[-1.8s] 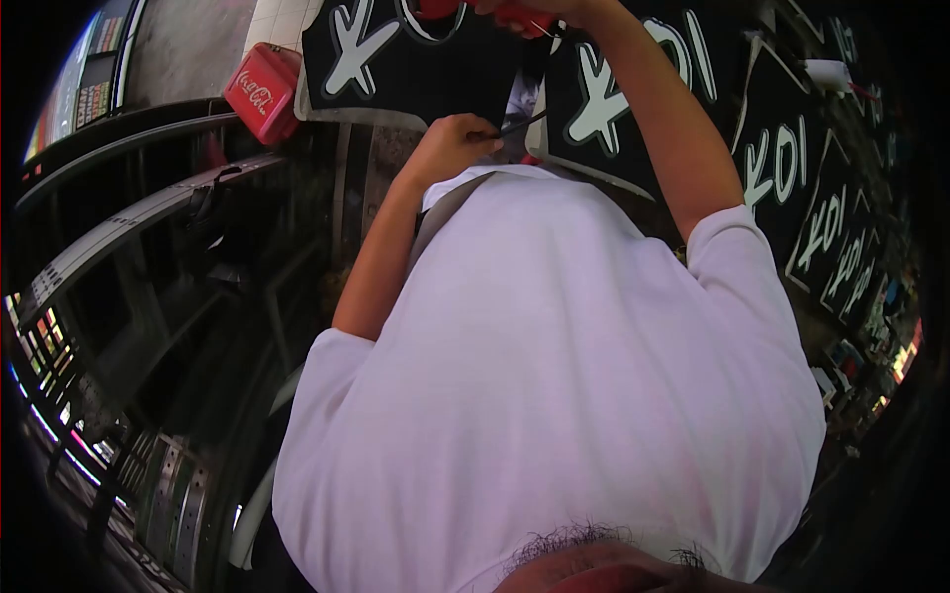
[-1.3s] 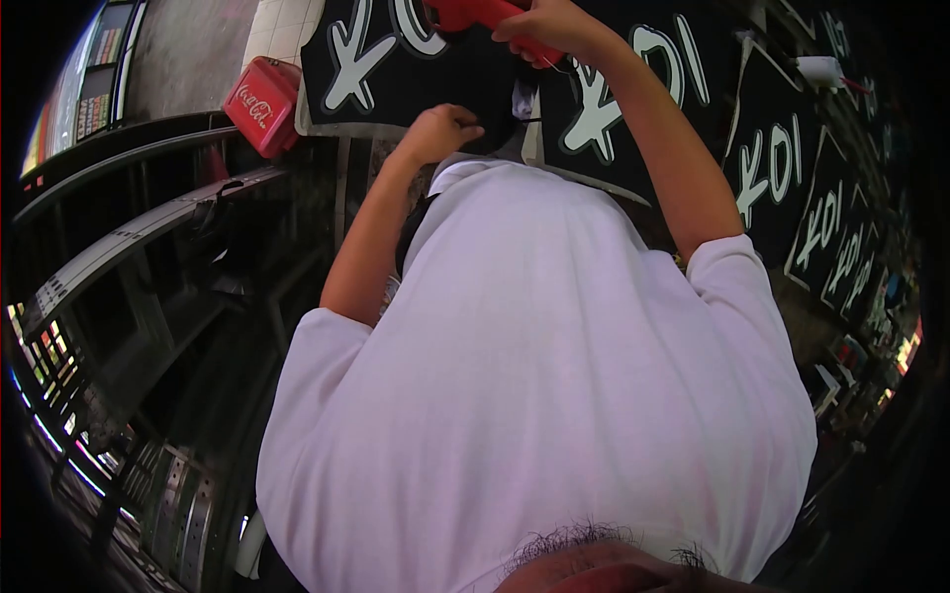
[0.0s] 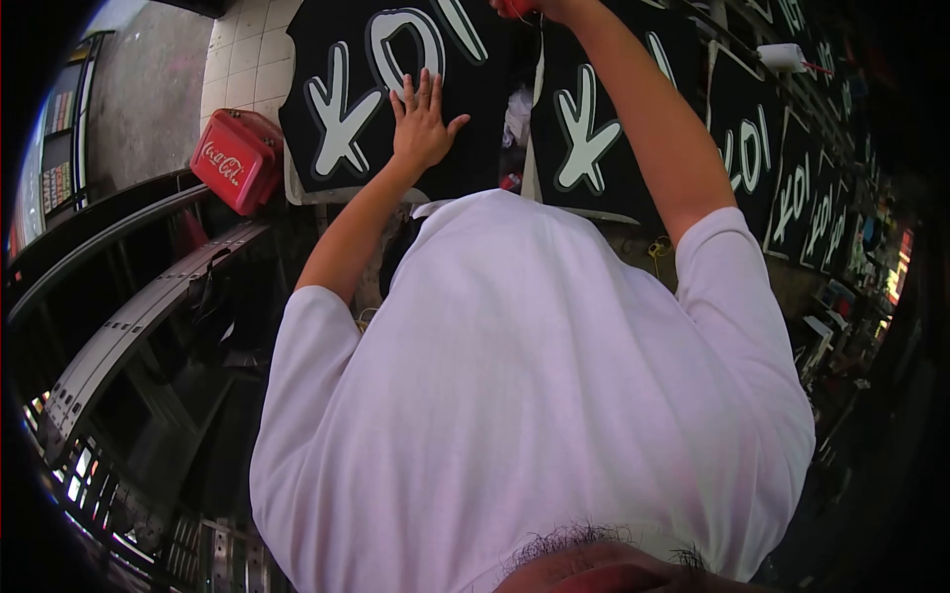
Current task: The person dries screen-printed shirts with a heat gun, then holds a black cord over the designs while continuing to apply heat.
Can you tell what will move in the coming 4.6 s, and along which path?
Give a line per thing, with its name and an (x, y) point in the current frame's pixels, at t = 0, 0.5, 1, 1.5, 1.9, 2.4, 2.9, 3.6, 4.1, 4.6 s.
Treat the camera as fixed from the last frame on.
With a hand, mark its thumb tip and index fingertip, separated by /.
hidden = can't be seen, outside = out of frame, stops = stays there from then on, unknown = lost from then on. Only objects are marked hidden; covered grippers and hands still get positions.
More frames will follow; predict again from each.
red heat gun: (514, 7) (514, 15) (514, 24) (676, 167) (708, 176) (505, 10) (500, 5) (482, 9) (483, 10) (470, 1)
black power cord: hidden hidden hidden (600, 261) (624, 263) hidden hidden hidden hidden hidden

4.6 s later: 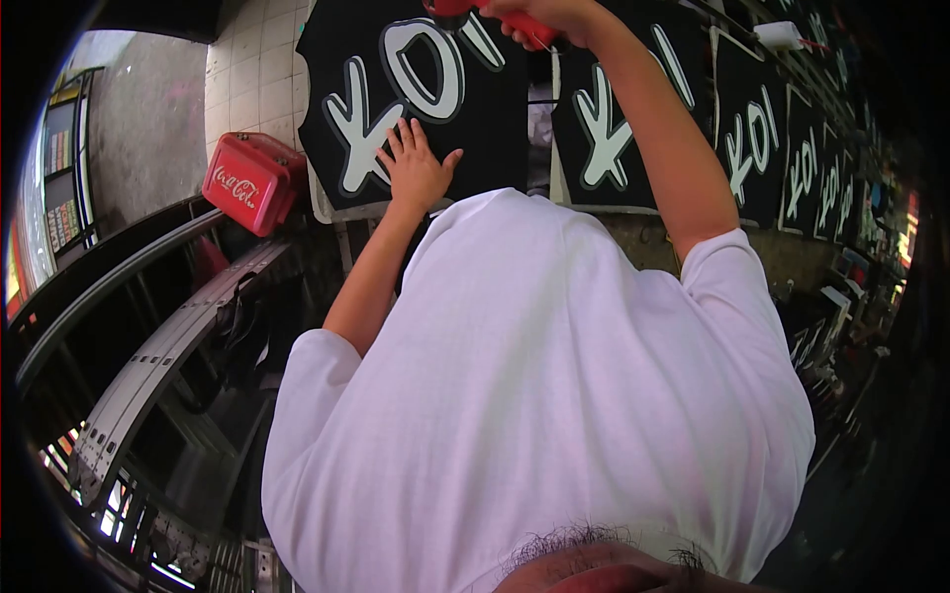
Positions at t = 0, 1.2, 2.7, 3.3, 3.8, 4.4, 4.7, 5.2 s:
red heat gun: (497, 12) (657, 96) (688, 216) (709, 190) (720, 167) (720, 161) (705, 157) (703, 113)
black power cord: hidden (595, 184) (648, 258) (671, 247) (676, 209) (680, 203) (675, 205) (687, 198)
left hand: (459, 147)/(410, 116) (562, 200)/(559, 187) (625, 271)/(616, 257) (655, 259)/(649, 247) (670, 220)/(663, 209) stops
right hand: (489, 7)/outside (651, 100)/(636, 62) (703, 246)/(688, 200) (724, 220)/(705, 178) (731, 193)/(715, 153) (729, 183)/(713, 148) (717, 182)/(697, 143) (703, 113)/(688, 78)

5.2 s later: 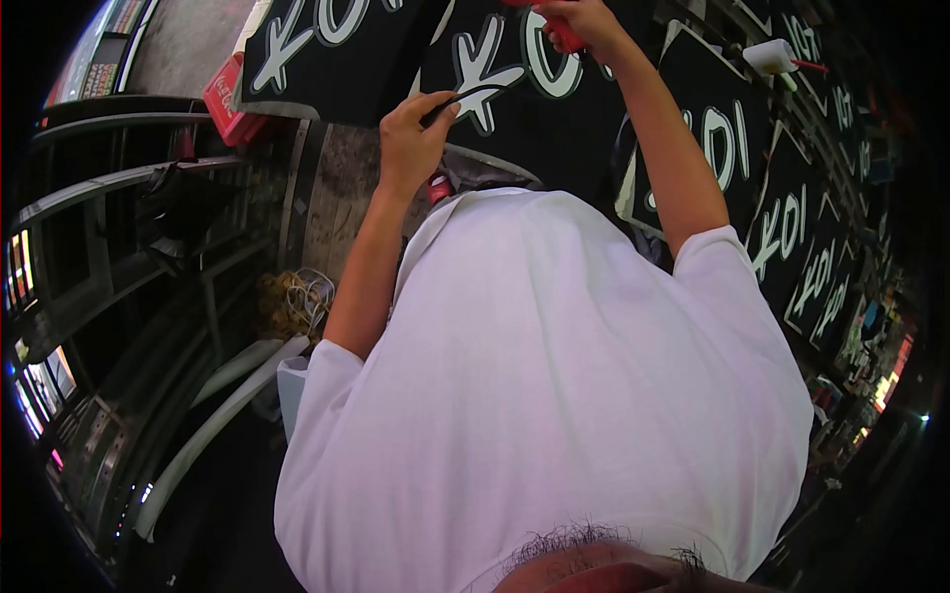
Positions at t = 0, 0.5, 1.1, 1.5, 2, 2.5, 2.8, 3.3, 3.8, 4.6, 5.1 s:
red heat gun: (552, 21) (525, 7) (493, 16) (495, 25) (584, 39) (580, 55) (593, 73) (636, 81) (659, 85) (641, 36) (616, 30)
black power cord: (487, 89) (479, 94) (469, 100) (475, 113) (510, 125) (537, 134) (551, 145) (569, 155) (583, 146) (583, 104) (564, 108)
right hand: (537, 10)/outside (524, 10)/outside (491, 22)/outside (509, 41)/(491, 10) (573, 26)/outside (594, 76)/(582, 48) (606, 102)/(603, 71) (643, 104)/(639, 76) (652, 72)/(647, 51) (622, 3)/outside (593, 0)/outside

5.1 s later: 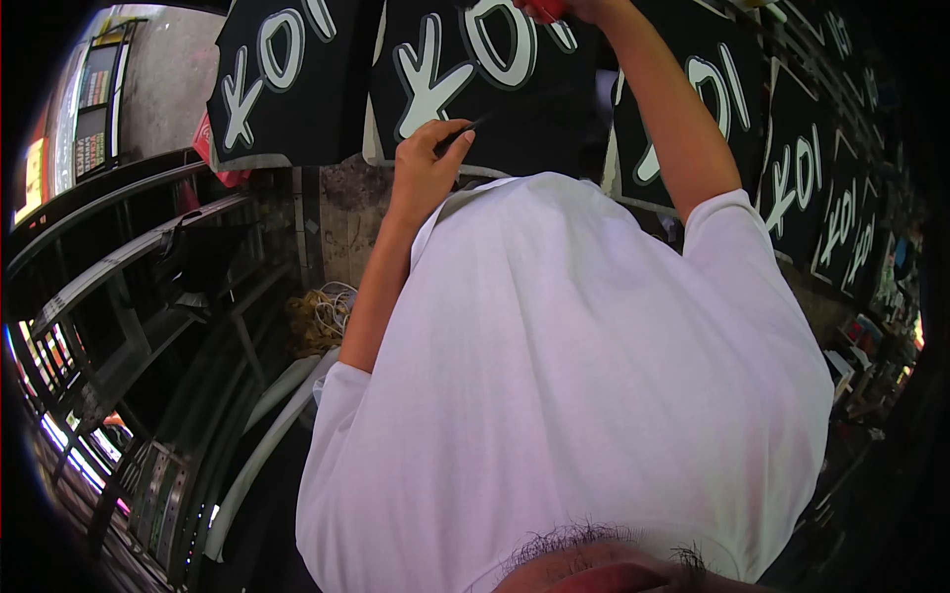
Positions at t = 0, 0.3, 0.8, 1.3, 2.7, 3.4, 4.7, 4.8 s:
red heat gun: (540, 7) (541, 19) (560, 43) (628, 72) (625, 20) (674, 62) (661, 20) (654, 15)
black power cord: (502, 114) (524, 124) (570, 141) (592, 138) (573, 116) (643, 143) (600, 102) (597, 97)
left hand: (470, 132)/(466, 123) (484, 143)/(479, 133) (530, 151)/(526, 141) (557, 149)/(548, 139) (554, 136)/(547, 128) (617, 163)/(606, 153) (581, 121)/(572, 109) (579, 118)/(569, 107)
right hand: outside (520, 8)/outside (569, 55)/(545, 29) (604, 55)/(575, 25) outside (669, 62)/(639, 39) (648, 6)/outside outside

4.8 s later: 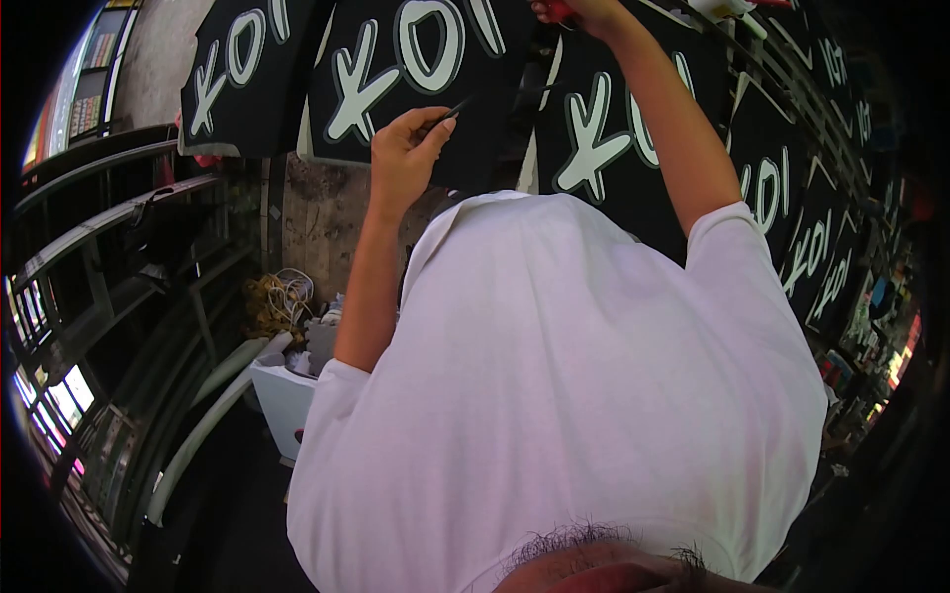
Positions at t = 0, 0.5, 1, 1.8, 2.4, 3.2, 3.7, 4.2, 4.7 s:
red heat gun: (555, 10) outside outside (571, 57) (621, 130) (633, 215) (647, 229) (657, 238) (676, 199)
black power cord: (475, 98) (446, 89) (443, 86) (491, 155) (534, 199) (605, 278) (617, 266) (625, 273) (640, 250)
left hand: (450, 120)/(447, 109) (437, 100)/(436, 93) (435, 95)/(435, 89) (470, 155)/(472, 145) (511, 200)/(510, 189) (589, 285)/(583, 273) (591, 265)/(587, 253) (594, 265)/(591, 252) (616, 247)/(610, 235)
right hand: outside outside outside (590, 97)/(575, 61) (624, 170)/(619, 138) (654, 257)/(629, 210) (662, 280)/(642, 231) (665, 295)/(656, 240) (688, 252)/(671, 206)

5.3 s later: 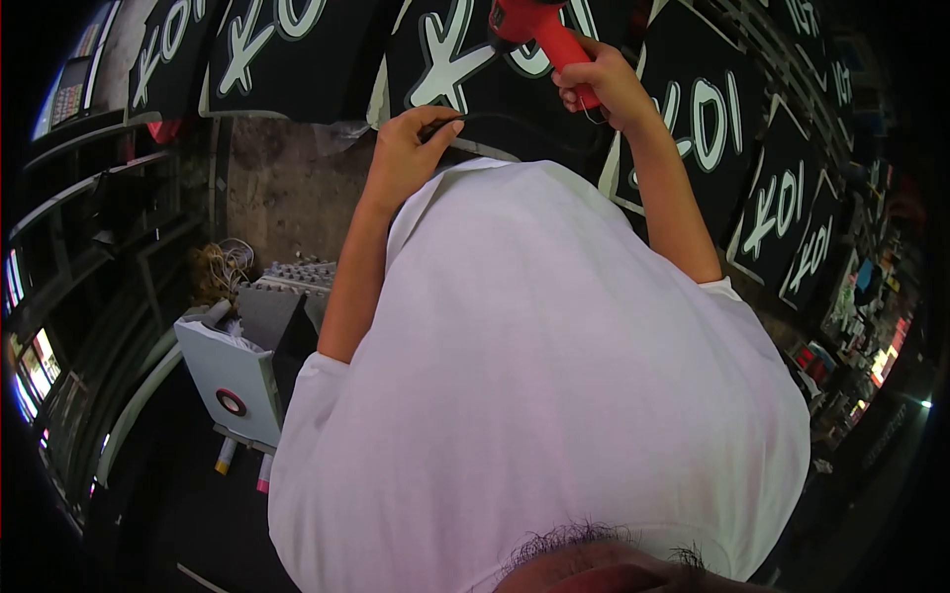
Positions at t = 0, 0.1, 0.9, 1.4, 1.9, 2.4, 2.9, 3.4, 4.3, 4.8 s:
red heat gun: (540, 25) (535, 22) (504, 1) outside outside outside (581, 2) outside (625, 11) (618, 65)
black power cord: (493, 116) (493, 113) (464, 107) (437, 97) (439, 94) (509, 107) (521, 83) (532, 66) (554, 100) (554, 109)
left hand: (457, 124)/(453, 116) (456, 122)/(452, 114) (438, 116)/(435, 109) (434, 105)/(431, 93) (429, 118)/(430, 103) (482, 119)/(482, 108) (486, 104)/(482, 90) (486, 94)/(483, 81) (503, 100)/(504, 89) (533, 106)/(531, 99)
right hand: (557, 76)/(540, 41) (555, 72)/(537, 38) (520, 37)/(502, 9) outside (500, 37)/(469, 3) (571, 24)/outside outside outside (628, 38)/(614, 7) (625, 116)/(613, 76)

